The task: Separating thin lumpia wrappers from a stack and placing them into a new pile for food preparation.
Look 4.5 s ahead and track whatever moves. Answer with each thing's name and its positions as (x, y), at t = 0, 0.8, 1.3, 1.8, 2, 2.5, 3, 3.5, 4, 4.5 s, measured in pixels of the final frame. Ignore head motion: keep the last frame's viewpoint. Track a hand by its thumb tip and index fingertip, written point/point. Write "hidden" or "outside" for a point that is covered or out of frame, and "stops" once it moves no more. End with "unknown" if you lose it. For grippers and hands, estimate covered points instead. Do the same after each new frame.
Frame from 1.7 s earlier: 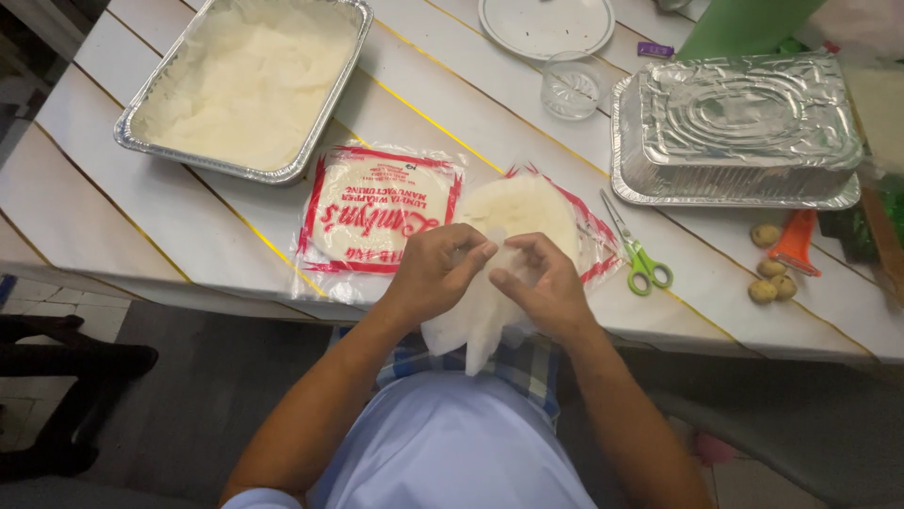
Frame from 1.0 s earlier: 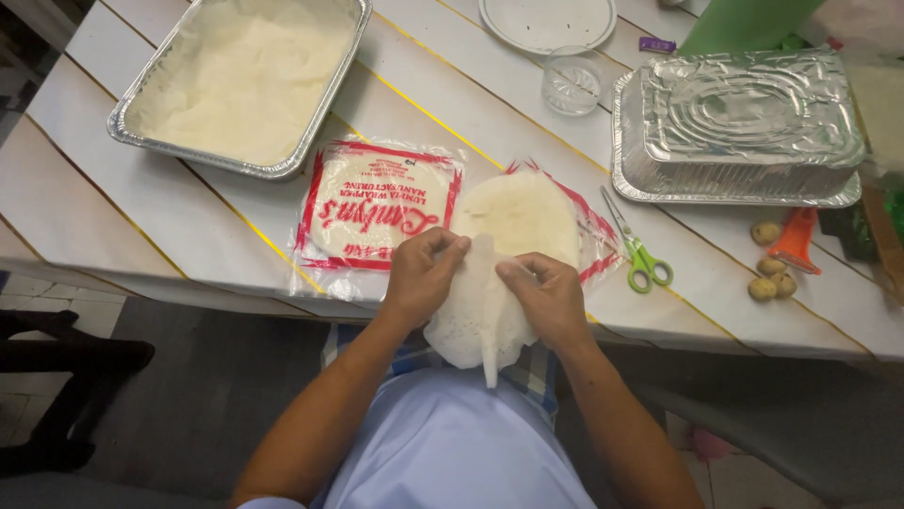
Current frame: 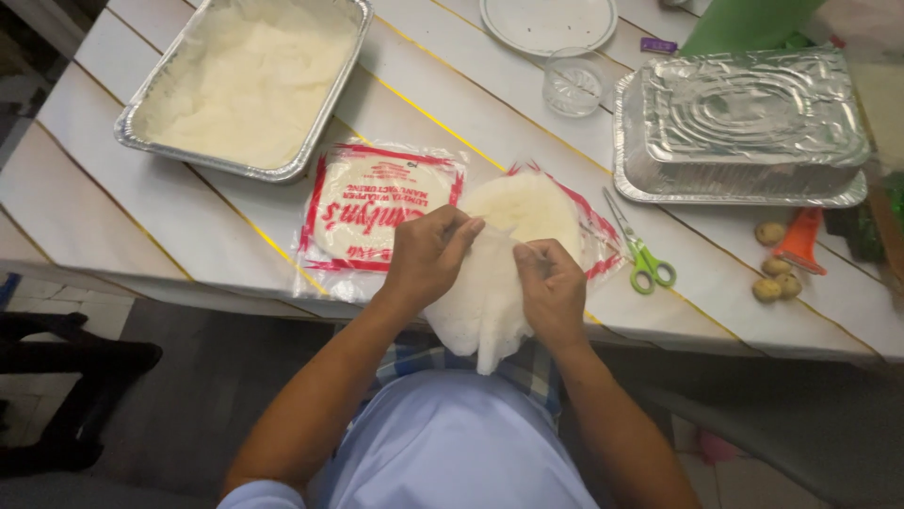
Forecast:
thin translucent lumpia wrapper sheets: (484, 297) (478, 300) (487, 299) (487, 296) (488, 299) (488, 303) (489, 302) (477, 279) (483, 283) (485, 282)
left hand: (477, 221)/(473, 231) (473, 257)/(455, 245) (466, 261)/(448, 248) (472, 244)/(466, 246) (476, 244)/(466, 244) (479, 244)/(467, 244) (480, 235)/(469, 233) (471, 215)/(458, 221) (469, 213)/(461, 216) (475, 231)/(469, 221)
right hand: (521, 245)/(521, 257) (516, 245)/(519, 255) (522, 248)/(527, 254) (530, 247)/(536, 256) (528, 250)/(534, 259) (529, 250)/(536, 263) (525, 267)/(535, 262) (507, 272)/(514, 275) (522, 259)/(523, 271) (531, 254)/(530, 267)

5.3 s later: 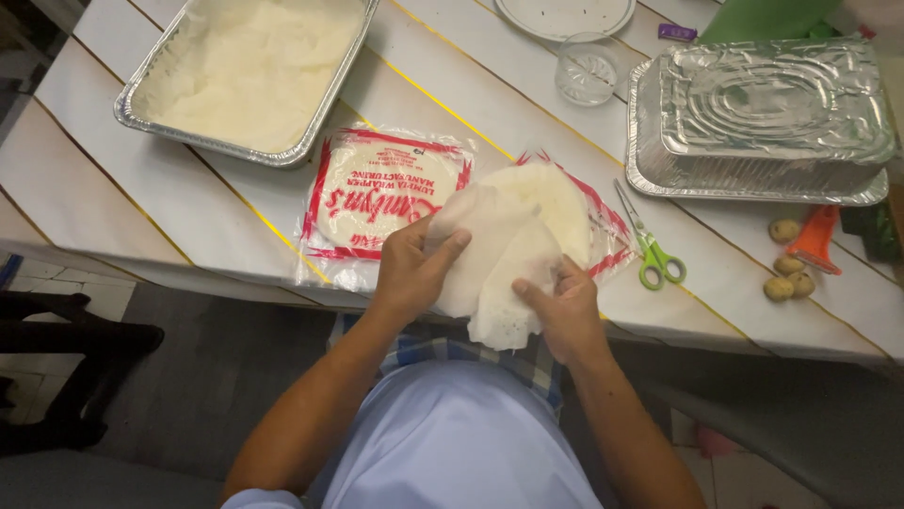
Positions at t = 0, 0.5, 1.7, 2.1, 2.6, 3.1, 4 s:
thin translucent lumpia wrapper sheets: (497, 262) (507, 268) (493, 274) (492, 277) (492, 278) (493, 280) (534, 259)
left hand: (473, 233)/(466, 229) (482, 221)/(476, 218) (465, 214)/(455, 221) (464, 211)/(458, 216) (460, 209)/(455, 215) (462, 208)/(455, 216) (531, 203)/(520, 210)
right hand: (508, 280)/(522, 258) (503, 298)/(513, 276) (496, 315)/(508, 288) (496, 323)/(509, 294) (501, 329)/(512, 301) (507, 333)/(519, 301) (514, 314)/(533, 259)

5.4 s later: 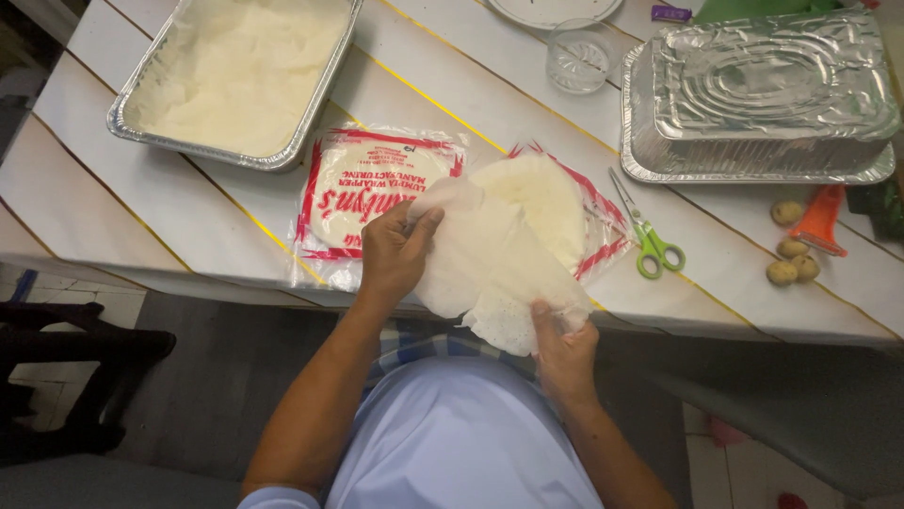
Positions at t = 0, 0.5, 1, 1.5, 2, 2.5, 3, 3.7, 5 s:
thin translucent lumpia wrapper sheets: (494, 264) (494, 265) (495, 267) (495, 268) (498, 269) (501, 266) (512, 267) (491, 291) (482, 293)
left hand: (433, 210)/(436, 222) (430, 214)/(431, 220) (430, 216)/(432, 227) (428, 217)/(429, 230) (429, 218)/(430, 230) (440, 210)/(436, 227) (472, 213)/(454, 195) (426, 250)/(422, 243) (413, 231)/(411, 225)
right hand: (537, 292)/(536, 300) (540, 297)/(538, 301) (539, 301)/(538, 307) (542, 302)/(540, 308) (545, 303)/(545, 308) (549, 303)/(552, 302) (562, 290)/(567, 286) (497, 336)/(520, 314) (495, 347)/(520, 329)

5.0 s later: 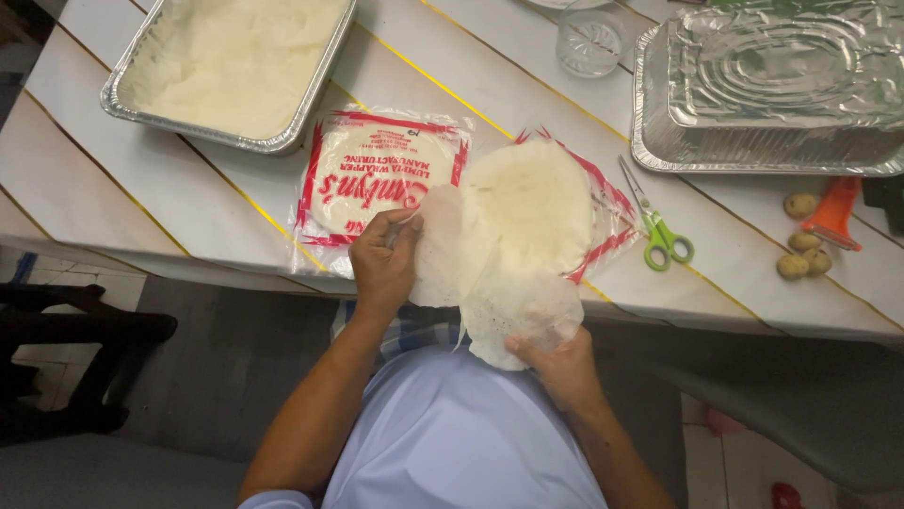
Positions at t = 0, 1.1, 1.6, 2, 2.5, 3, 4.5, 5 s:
thin translucent lumpia wrapper sheets: (489, 283) (510, 307) (519, 272) (540, 247) (492, 264) (516, 260) (516, 303) (506, 266)
left hand: (419, 218)/(417, 212) (552, 251)/(555, 234) (488, 242)/(486, 225) (484, 221)/(486, 214) (480, 200)/(480, 201) (495, 192)/(488, 191) (478, 294)/(466, 255) (503, 263)/(494, 169)
right hand: (501, 338)/(525, 321) (520, 254)/(527, 177) (541, 236)/(552, 216) (601, 239)/(611, 244) (542, 266)/(543, 247) (537, 273)/(543, 267) (572, 277)/(583, 273) (509, 230)/(507, 205)

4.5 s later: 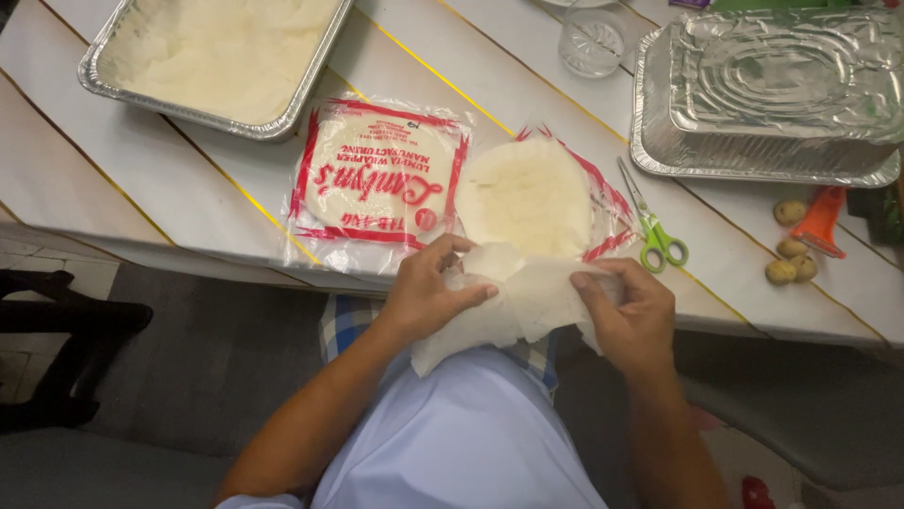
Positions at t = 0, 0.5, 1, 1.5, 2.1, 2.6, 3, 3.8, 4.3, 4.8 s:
thin translucent lumpia wrapper sheets: (520, 300) (513, 262) (501, 242) (503, 246) (494, 244) (501, 250) (497, 252) (496, 262) (493, 258) (481, 258)
left hand: (482, 289)/(469, 250) (509, 259)/(505, 163) (502, 214)/(499, 147) (520, 208)/(532, 157) (487, 192)/(473, 175) (480, 213)/(474, 192) (487, 203)/(480, 194) (483, 201)/(477, 202) (453, 204)/(450, 207) (431, 212)/(423, 216)
right hand: (577, 275)/(588, 271) (516, 226)/(516, 201) (532, 217)/(533, 168) (521, 195)/(530, 167) (525, 242)/(549, 204) (533, 222)/(545, 200) (535, 223)/(548, 197) (524, 232)/(539, 218) (525, 228)/(530, 229) (526, 224)/(527, 221)

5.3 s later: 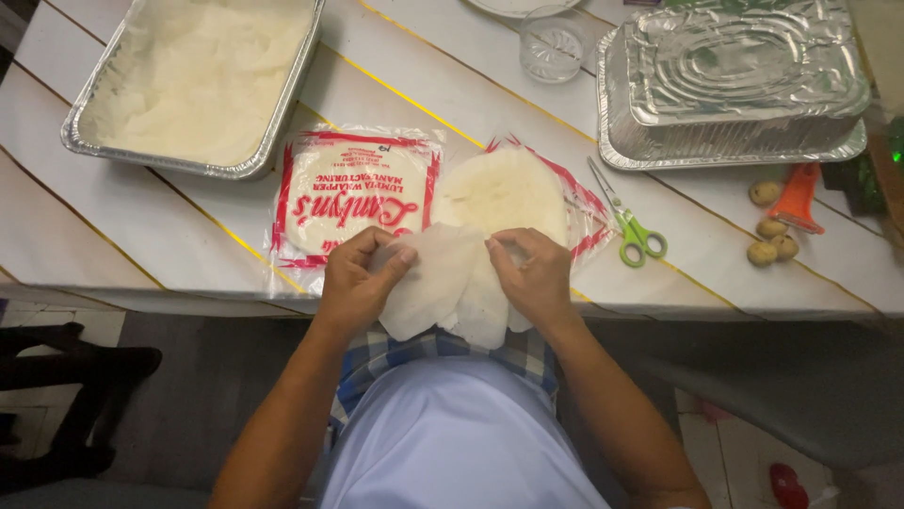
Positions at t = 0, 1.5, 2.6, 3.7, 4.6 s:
thin translucent lumpia wrapper sheets: (455, 283) (466, 304) (471, 299) (460, 285) (461, 282)
left hand: (416, 253)/(409, 256) (472, 261)/(460, 216) (467, 252)/(463, 246) (426, 245)/(421, 256) (414, 253)/(408, 258)
right hand: (493, 238)/(492, 239) (481, 242)/(488, 243) (493, 254)/(508, 227) (503, 246)/(507, 243) (513, 251)/(514, 251)

